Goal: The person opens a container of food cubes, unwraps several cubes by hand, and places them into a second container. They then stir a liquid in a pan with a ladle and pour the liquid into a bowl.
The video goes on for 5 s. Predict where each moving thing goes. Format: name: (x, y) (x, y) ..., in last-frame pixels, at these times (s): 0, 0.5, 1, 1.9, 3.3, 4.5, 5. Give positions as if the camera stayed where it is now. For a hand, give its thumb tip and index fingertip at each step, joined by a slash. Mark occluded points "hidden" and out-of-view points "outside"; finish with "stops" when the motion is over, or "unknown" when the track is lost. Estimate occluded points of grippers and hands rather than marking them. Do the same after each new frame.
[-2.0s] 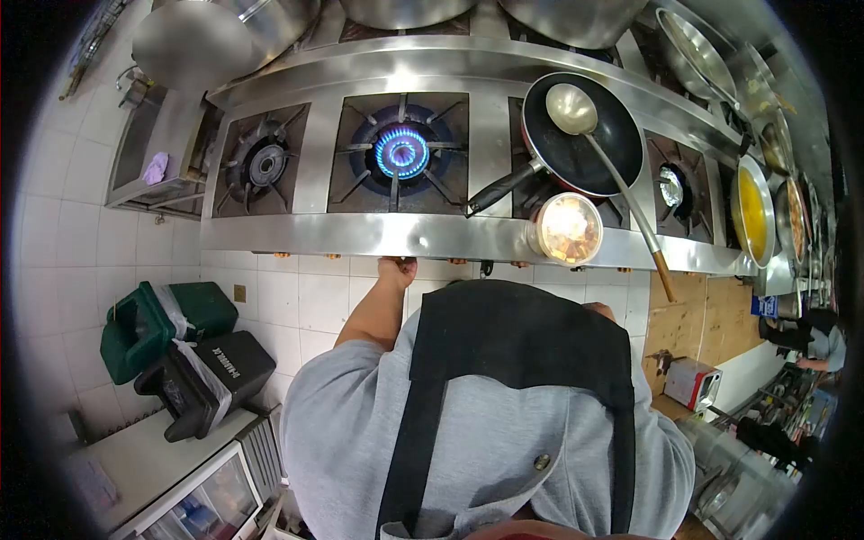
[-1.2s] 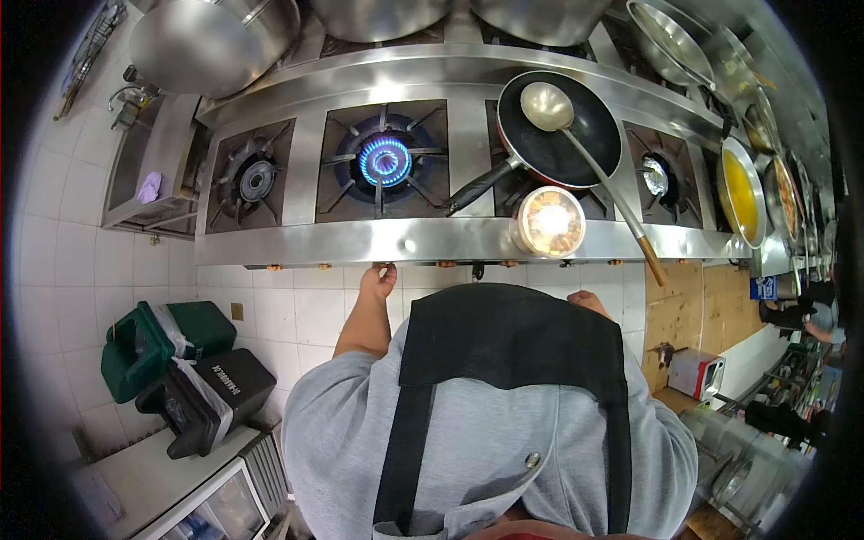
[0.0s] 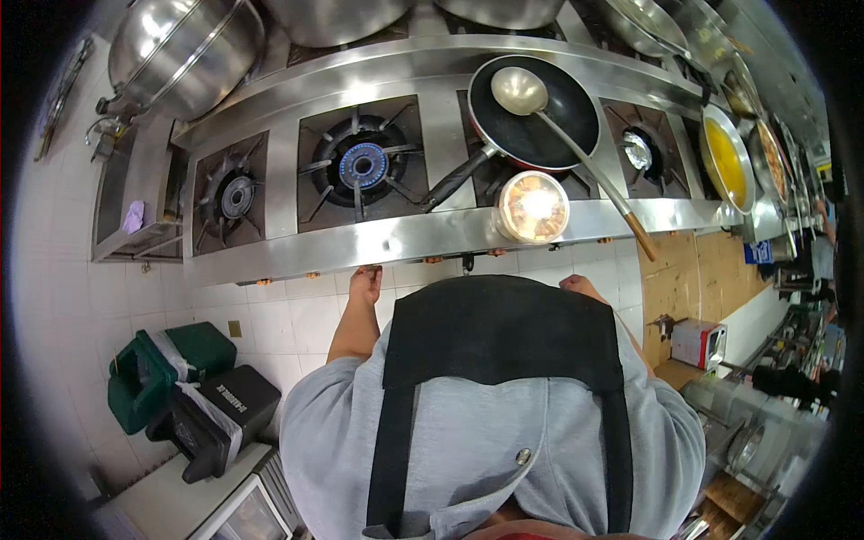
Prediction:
round plastic tub of wrapped cubes: (533, 209) (533, 209) (520, 217) (519, 269) (462, 276) (378, 159) (551, 227)
clear round plastic lid: (535, 207) (535, 207) (521, 214) (520, 268) (481, 270) (447, 133) hidden
left hand: (372, 270)/(369, 262) (413, 292)/(408, 286) (515, 256)/(496, 195) (482, 216)/(525, 246) (407, 272)/(448, 226) (333, 145)/(378, 140) (516, 196)/(540, 211)
right hand: (562, 284)/(564, 293) (576, 212)/(581, 205) (544, 204)/(551, 192) (571, 272)/(566, 260) (445, 330)/(518, 218) (465, 112)/(443, 94) (592, 223)/(568, 219)

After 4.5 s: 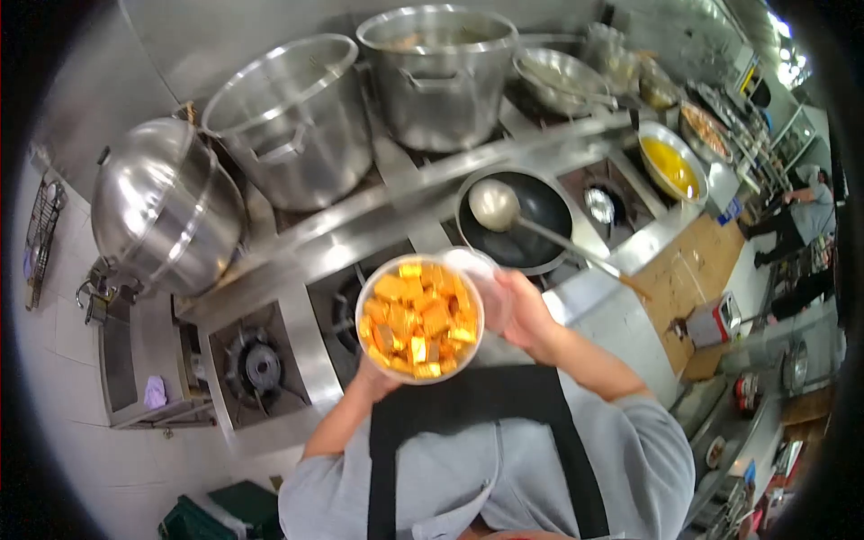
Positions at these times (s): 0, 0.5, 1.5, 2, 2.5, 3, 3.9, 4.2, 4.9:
round plastic tub of wrapped cubes: (420, 320) (578, 317) (590, 285) (606, 282) stops
left hand: (379, 320)/(412, 303) (536, 308)/(554, 309) (571, 320)/(568, 324) (562, 315)/(562, 320) (581, 283)/(581, 265) (587, 272)/(584, 268) (579, 273)/(575, 271) (574, 277)/(566, 266) (577, 289)/(575, 279)
right hand: (499, 274)/(467, 257) (598, 302)/(577, 305) (614, 271)/(610, 268) (588, 285)/(586, 273) (594, 282)/(589, 272) (599, 277)/(594, 274) (602, 261)/(597, 263) (595, 277)/(592, 271) (591, 278)/(586, 277)

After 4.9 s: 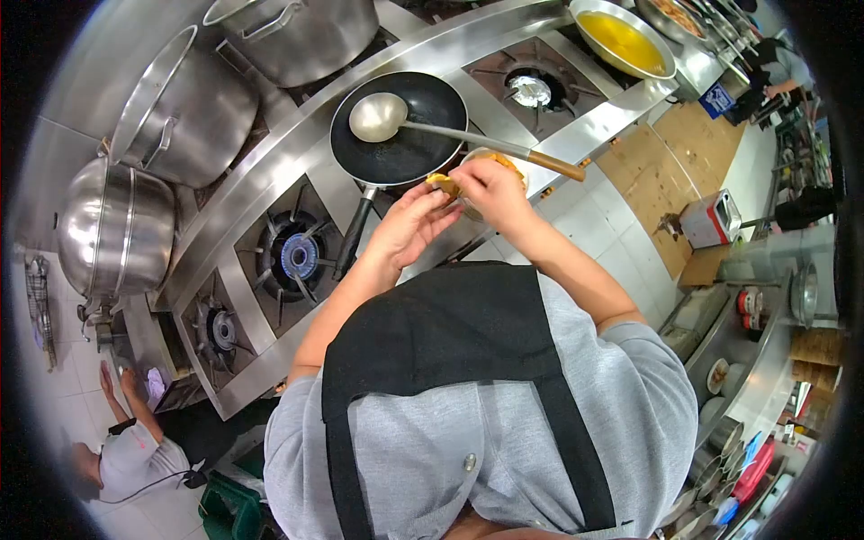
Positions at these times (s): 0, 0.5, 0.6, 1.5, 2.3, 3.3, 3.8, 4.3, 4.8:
bouillon cube: (444, 186) (440, 190) (429, 197) hidden hidden hidden hidden (419, 202) hidden
bouillon cube: hidden hidden hidden hidden (457, 175) (457, 185) (462, 185) (442, 186) (443, 180)
gold foil wrappers: hidden (499, 168) (502, 182) (501, 208) hidden (479, 230) (475, 223) (470, 215) (466, 208)
left hand: (440, 195)/(446, 182) (439, 186)/(448, 179) (431, 183)/(439, 183) (448, 191)/(450, 182) (445, 181)/(454, 172) (449, 186)/(450, 177) (451, 180)/(454, 176) (425, 172)/(440, 172) (433, 185)/(437, 179)
right hand: (457, 177)/(455, 177) (512, 147)/(504, 153) (506, 156)/(507, 162) (493, 180)/(497, 173) (468, 182)/(474, 175) (462, 199)/(467, 182) (470, 201)/(472, 191) (481, 205)/(480, 195) (450, 184)/(456, 181)

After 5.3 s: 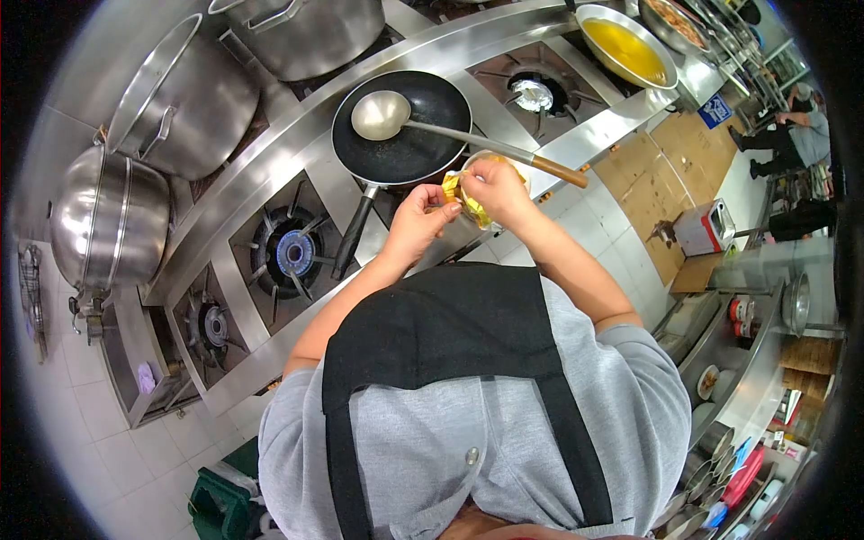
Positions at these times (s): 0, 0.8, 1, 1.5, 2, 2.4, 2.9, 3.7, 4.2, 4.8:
bouillon cube: (450, 192) (444, 194) (440, 199) (422, 204) (431, 217) hidden hidden hidden hidden hidden
gold foil wrappers: (474, 208) (486, 204) (510, 172) (513, 216) (507, 218) (502, 221) (494, 224) (484, 225) (493, 226) (495, 211)
left hand: (455, 203)/(451, 193) (446, 200)/(454, 186) (434, 197)/(452, 182) (425, 183)/(436, 187) (441, 194)/(448, 189) (452, 194)/(462, 186) (455, 193)/(464, 186) (457, 194)/(449, 192) (457, 209)/(457, 194) (434, 190)/(434, 186)
right hand: (464, 177)/(467, 181) (470, 167)/(462, 176) (512, 140)/(496, 150) (501, 184)/(511, 179) (503, 188)/(514, 181) (479, 196)/(476, 184) (476, 193)/(475, 187) (463, 190)/(458, 186) (474, 198)/(465, 175) (483, 182)/(479, 164)

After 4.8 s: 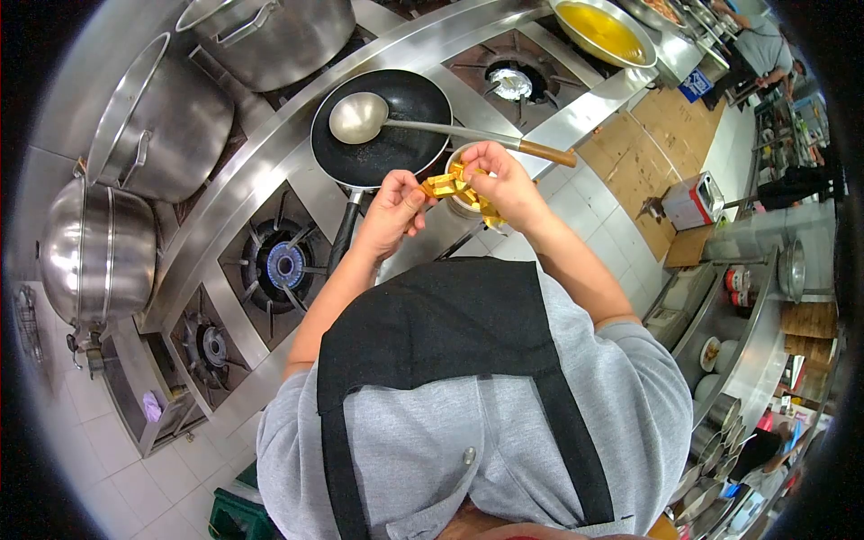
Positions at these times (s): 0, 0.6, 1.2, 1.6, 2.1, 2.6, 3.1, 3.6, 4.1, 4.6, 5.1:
bouillon cube: hidden hidden hidden hidden hidden (407, 217) hidden hidden hidden (426, 237) (426, 227)
bouillon cube: hidden hidden hidden hidden hidden (408, 205) hidden hidden hidden (428, 225) (430, 218)
bouillon cube: (440, 186) (438, 191) (449, 200) (456, 208) (449, 200) (393, 186) hidden hidden hidden (412, 222) hidden
gold foil wrappers: (483, 207) (474, 221) (482, 225) (476, 224) (471, 220) (498, 196) (465, 204) (459, 215) (487, 163) hidden hidden
left hand: (420, 191)/(420, 187) (428, 194)/(427, 183) (444, 208)/(446, 185) (447, 221)/(452, 199) (448, 210)/(450, 204) (385, 188)/(401, 183) (453, 206)/(454, 201) (453, 215)/(447, 219) (449, 202)/(452, 218) (416, 197)/(435, 198) (432, 195)/(438, 188)
right hand: (469, 178)/(464, 160) (451, 198)/(451, 180) (456, 188)/(454, 194) (456, 188)/(460, 193) (461, 187)/(455, 183) (501, 169)/(492, 167) (470, 181)/(462, 180) (471, 195)/(459, 191) (474, 168)/(481, 168) (480, 164)/(479, 162) (465, 170)/(471, 166)

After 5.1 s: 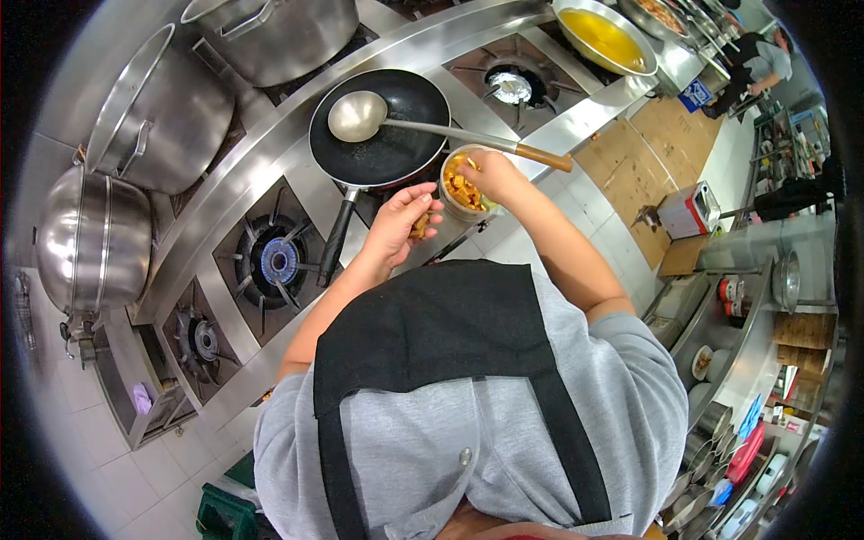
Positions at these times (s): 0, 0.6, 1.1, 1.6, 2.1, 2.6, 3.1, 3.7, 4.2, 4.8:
bouillon cube: (424, 217) hidden hidden hidden hidden hidden hidden hidden (409, 203) hidden
bouillon cube: hidden (442, 189) (441, 188) (433, 188) (436, 183) (429, 181) (419, 181) (434, 185) (421, 184) (431, 207)
gold foil wrappers: hidden (479, 231) (471, 232) (470, 215) (469, 199) (468, 217) (451, 188) (460, 190) (417, 161) (463, 188)
left hand: (427, 195)/(434, 188) (433, 195)/(438, 181) (430, 192)/(433, 198) (427, 190)/(429, 200) (421, 188)/(425, 197) (418, 183)/(418, 182) (410, 183)/(406, 178) (424, 189)/(424, 186) (401, 174)/(412, 177) (438, 175)/(444, 173)
right hand: (461, 172)/(467, 168) (449, 195)/(454, 200) (442, 197)/(453, 195) (443, 196)/(449, 188) (462, 174)/(464, 171) (452, 182)/(453, 186) (441, 188)/(445, 188) (442, 194)/(451, 191) (435, 197)/(441, 189) (439, 176)/(451, 164)

